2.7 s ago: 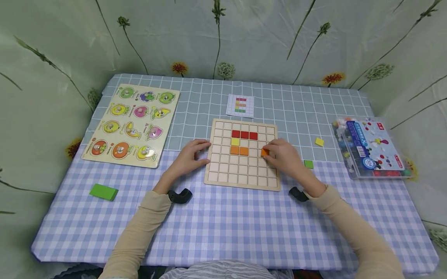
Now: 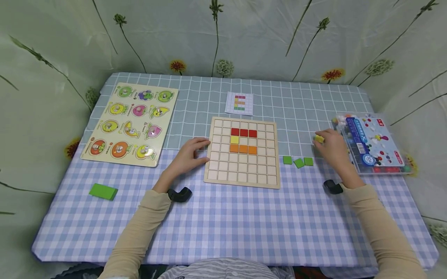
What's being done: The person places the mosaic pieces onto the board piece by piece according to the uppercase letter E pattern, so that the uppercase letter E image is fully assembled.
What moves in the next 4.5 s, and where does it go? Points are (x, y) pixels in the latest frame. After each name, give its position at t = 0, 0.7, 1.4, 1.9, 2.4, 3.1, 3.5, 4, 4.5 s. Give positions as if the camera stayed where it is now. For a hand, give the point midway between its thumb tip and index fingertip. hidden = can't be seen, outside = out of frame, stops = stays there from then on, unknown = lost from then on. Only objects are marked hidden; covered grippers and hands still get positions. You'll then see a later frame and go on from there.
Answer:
yellow square tile: (319, 139) (314, 141) (295, 144) (281, 148) (264, 152) (245, 155) (238, 156) (232, 156) (233, 156)
right hand: (315, 137) (314, 142) (295, 144) (279, 148) (262, 153) (242, 155) (234, 157) (229, 158) (242, 155)

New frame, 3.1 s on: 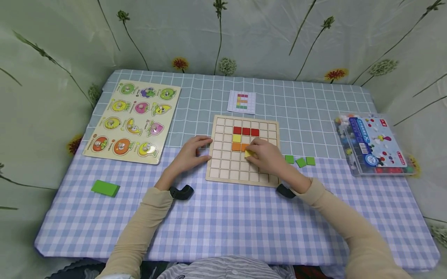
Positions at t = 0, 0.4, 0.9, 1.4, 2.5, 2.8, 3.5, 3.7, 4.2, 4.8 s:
yellow square tile: (247, 153) (240, 155) (235, 155) stops
green square tile: (289, 159) (289, 159) (289, 159) (289, 159) (291, 159) (290, 159) (286, 158) (280, 157) (257, 159) (240, 165)
right hand: (244, 154) (236, 156) (231, 156) (244, 154) (285, 158) (286, 159) (284, 159) (277, 158) (254, 161) (237, 167)

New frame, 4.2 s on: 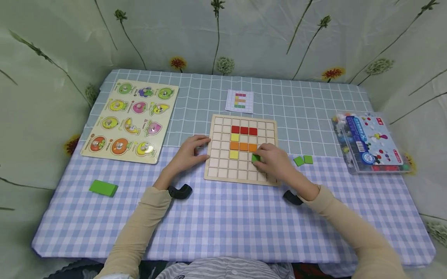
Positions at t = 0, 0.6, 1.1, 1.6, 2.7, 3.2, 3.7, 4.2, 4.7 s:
green square tile: (256, 158) (239, 164) (233, 163) stops
green square tile: (299, 161) (299, 161) (299, 161) (299, 161) (299, 161) (299, 161) (299, 161) (296, 163) (279, 161)
right hand: (252, 160) (235, 166) (228, 165) (238, 162) (287, 158) (292, 159) (296, 162) (296, 163) (279, 161)

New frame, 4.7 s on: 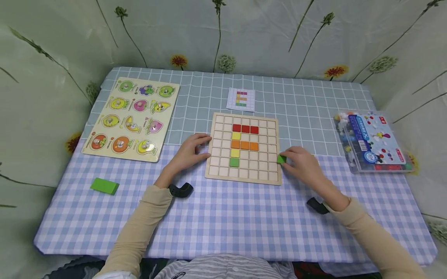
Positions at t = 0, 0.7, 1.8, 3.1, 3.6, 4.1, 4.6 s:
green square tile: (281, 160) (258, 163) (243, 163) stops
right hand: (280, 160) (257, 163) (242, 164) (294, 157) (305, 158) stops

